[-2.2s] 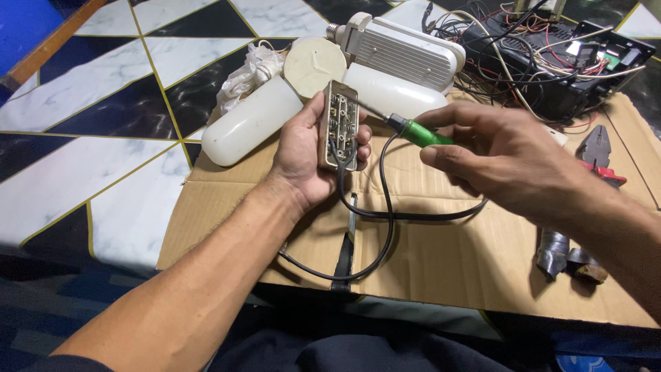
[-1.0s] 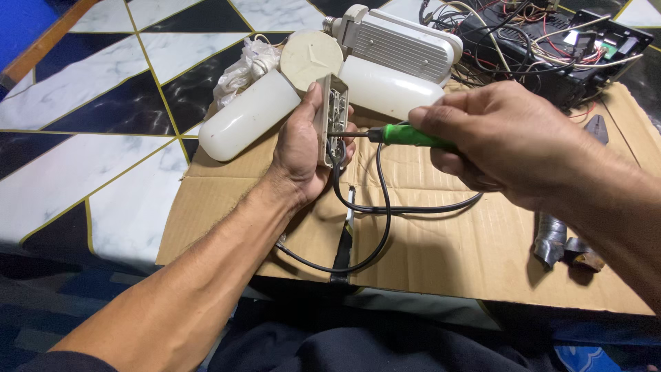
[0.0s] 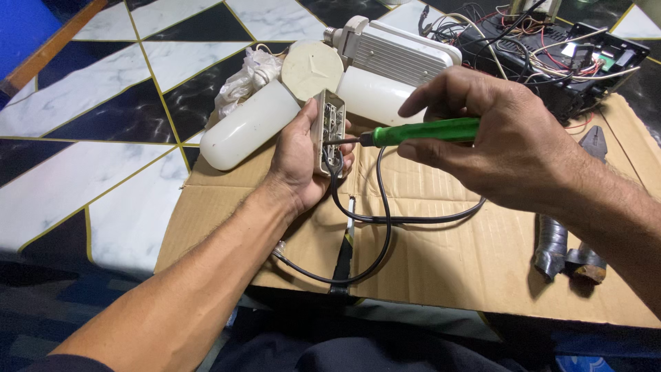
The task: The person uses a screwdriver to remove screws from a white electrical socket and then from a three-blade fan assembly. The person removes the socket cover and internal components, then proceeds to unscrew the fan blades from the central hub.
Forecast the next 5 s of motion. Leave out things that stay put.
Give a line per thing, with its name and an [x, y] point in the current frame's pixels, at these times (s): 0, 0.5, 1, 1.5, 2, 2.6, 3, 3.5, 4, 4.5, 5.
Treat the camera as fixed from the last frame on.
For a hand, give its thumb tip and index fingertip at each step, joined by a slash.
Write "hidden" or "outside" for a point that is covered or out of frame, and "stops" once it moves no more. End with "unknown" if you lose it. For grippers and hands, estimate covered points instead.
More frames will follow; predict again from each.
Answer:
green-handled screwdriver: [395, 135] [392, 133] [395, 129] [396, 126] [399, 132] [423, 133] [407, 113] [395, 123] [391, 124] [403, 113] [409, 105]
white electrical socket box: [332, 132] [331, 133] [332, 131] [333, 131] [335, 132] [321, 115] [349, 108] [357, 115] [361, 112] [369, 116] [372, 111]
black electrical cable: [389, 219] [387, 219] [388, 219] [388, 218] [389, 219] [388, 212] [392, 207] [398, 209] [404, 207] stops
left hand: [308, 96]/[344, 123] [308, 95]/[341, 121] [310, 95]/[345, 121] [311, 94]/[346, 120] [312, 94]/[347, 122] [300, 77]/[337, 101] [324, 71]/[364, 89] [335, 81]/[371, 98] [341, 76]/[382, 84] [349, 75]/[393, 88] [348, 70]/[389, 101]
right hand: [406, 150]/[412, 119] [422, 124]/[433, 106] [441, 95]/[424, 118] [443, 128]/[441, 104] [442, 108]/[430, 130] [445, 153]/[438, 153] [372, 156]/[375, 154] [367, 157]/[378, 167] [362, 153]/[372, 162] [374, 135]/[374, 158] [374, 122]/[378, 147]

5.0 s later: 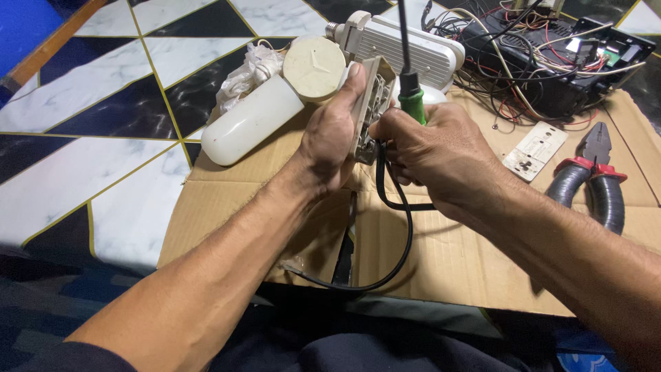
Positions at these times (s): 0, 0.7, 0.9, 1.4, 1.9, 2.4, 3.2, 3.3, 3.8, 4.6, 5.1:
green-handled screwdriver: [411, 101] [428, 87] [429, 96] [437, 105] [449, 100] [500, 90] [574, 91] [570, 93] [568, 96] [579, 95] [584, 86]
white electrical socket box: [374, 107] [372, 121] [359, 115] [326, 106] [369, 105] [426, 121] [517, 129] [518, 130] [524, 130] [535, 128] [525, 130]
black electrical cable: [407, 207] [410, 201] [412, 201] [419, 195] [421, 202] [419, 201] [418, 200] [419, 204] [392, 192] [377, 168] [366, 169]
left hand: [350, 66]/[391, 98] [351, 77]/[386, 114] [332, 76]/[375, 106] [302, 74]/[346, 90] [345, 65]/[380, 78] [397, 80]/[421, 99] [415, 174]/[364, 157] [416, 178]/[366, 155] [396, 163]/[370, 151] [383, 130]/[361, 122] [321, 116]/[303, 34]
right hand: [375, 119]/[379, 144] [387, 114]/[401, 126] [387, 125]/[393, 138] [395, 126]/[392, 134] [410, 109]/[407, 127] [456, 101]/[463, 124] [542, 118]/[550, 132] [538, 117]/[553, 136] [537, 117]/[553, 138] [544, 113]/[566, 127] [548, 100]/[563, 113]

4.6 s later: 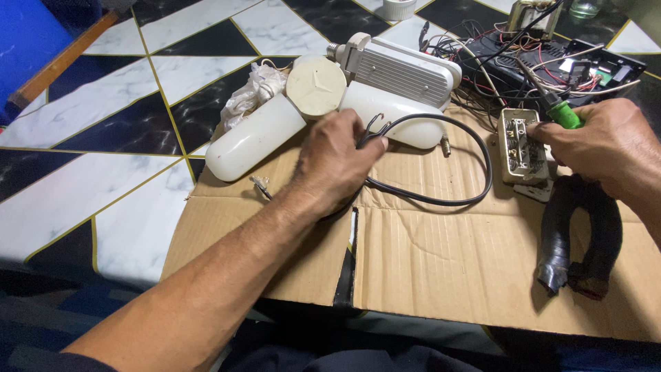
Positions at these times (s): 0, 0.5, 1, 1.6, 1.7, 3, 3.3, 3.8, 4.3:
green-handled screwdriver: [563, 113] [566, 105] [556, 118] [443, 178] [437, 186] [394, 155] [407, 155] [469, 74] [494, 90]
white electrical socket box: [522, 145] [511, 147] [506, 147] [504, 141] stops
black electrical cable: [372, 183] [362, 185] [362, 185] [362, 185] [362, 188] [363, 155] [365, 159] stops
three-blade fan lamp: [315, 85] [317, 90] [312, 78] [257, 24] [258, 25] [270, 42] [282, 63] [325, 107] [348, 113]
left hand: [377, 147]/[356, 140] [318, 134]/[300, 58] [310, 116]/[298, 52] [270, 37]/outside [256, 16]/outside [219, 15]/[291, 45] [232, 46]/[311, 71] [286, 73]/[346, 87] [315, 89]/[366, 102]
right hand: [531, 130]/[553, 143] [533, 118]/[548, 130] [524, 132]/[529, 133] [428, 203]/[430, 198] [414, 209]/[426, 194] [382, 172]/[398, 164] [390, 170]/[408, 167] [453, 90]/[470, 65] [465, 103]/[479, 89]

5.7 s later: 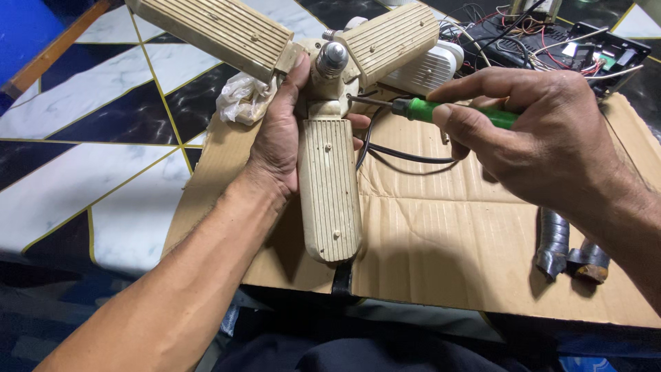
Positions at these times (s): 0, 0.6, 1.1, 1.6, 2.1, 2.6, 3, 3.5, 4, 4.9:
green-handled screwdriver: [423, 110] [424, 110] [429, 83] [428, 93] [414, 115] [417, 121] [418, 123] [413, 123] [422, 120] [415, 133]
three-blade fan lamp: [328, 81] [327, 80] [327, 68] [338, 72] [327, 82] [329, 93] [326, 91] [327, 90] [336, 93] [337, 98]
left hand: [301, 51]/[344, 82] [312, 52]/[348, 79] [312, 37]/[352, 66] [326, 34]/[356, 74] [297, 39]/[351, 80] [310, 62]/[348, 81] [306, 61]/[343, 78] [307, 55]/[346, 78] [322, 58]/[349, 80] [325, 64]/[342, 96]
right hand: [448, 114]/[439, 106] [453, 110]/[445, 120] [464, 71]/[458, 72] [470, 61]/[454, 122] [432, 111]/[434, 135] [443, 93]/[456, 165] [464, 99]/[471, 134] [442, 109]/[459, 159] [453, 98]/[446, 128] [445, 115]/[453, 142]

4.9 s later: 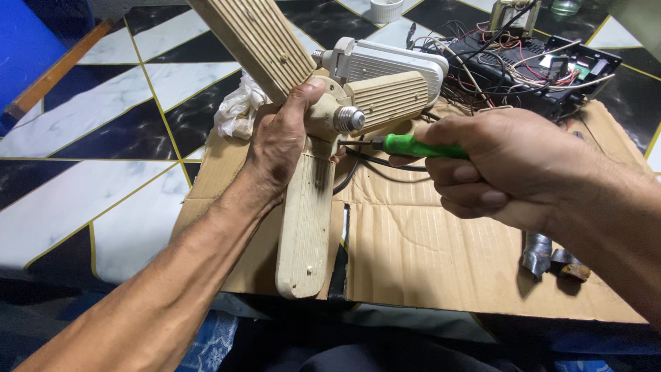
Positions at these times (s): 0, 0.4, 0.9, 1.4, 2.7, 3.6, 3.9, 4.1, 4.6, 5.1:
green-handled screwdriver: [403, 145] [393, 147] [395, 146] [384, 154] [392, 131] [390, 130] [394, 133] [391, 130] [390, 135] [393, 138]
three-blade fan lamp: [327, 114] [324, 115] [327, 119] [327, 124] [327, 134] [323, 135] [326, 139] stops
left hand: [314, 83]/[332, 111] [310, 86]/[334, 102] [309, 82]/[336, 106] [311, 88]/[336, 106] [312, 99]/[337, 121] [307, 109]/[325, 124] [309, 111]/[331, 127] [309, 111]/[330, 127] [310, 113]/[331, 130] [309, 116]/[330, 133]
right hand: [430, 127]/[439, 153] [404, 145]/[406, 164] [430, 130]/[416, 144] [395, 155]/[400, 155] [428, 108]/[425, 119] [413, 110]/[422, 94] [425, 106]/[435, 97] [409, 101]/[420, 88] [416, 110]/[431, 109] [422, 109]/[432, 103]

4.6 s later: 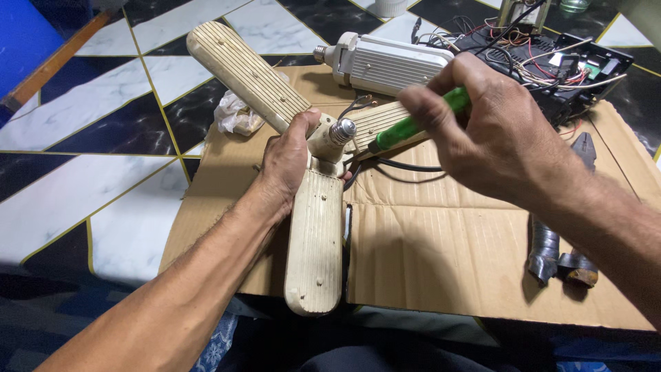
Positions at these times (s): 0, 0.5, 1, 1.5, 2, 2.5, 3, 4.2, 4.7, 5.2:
green-handled screwdriver: [395, 134] [397, 137] [395, 134] [400, 124] [402, 133] [408, 135] [409, 136] [402, 138] stops
left hand: [314, 111]/[334, 128] [313, 113]/[333, 131] [316, 114]/[336, 134] [311, 96]/[339, 122] [316, 107]/[336, 126] [317, 98]/[335, 120] [325, 116]/[337, 134] [322, 118]/[335, 135] stops
right hand: [422, 109]/[437, 109] [428, 108]/[438, 103] [414, 110]/[423, 104] [423, 99]/[446, 89] [427, 112]/[436, 109] [445, 116]/[463, 123] [447, 108]/[460, 101] [425, 117]/[436, 98] [427, 122]/[442, 106] [430, 131]/[437, 119]

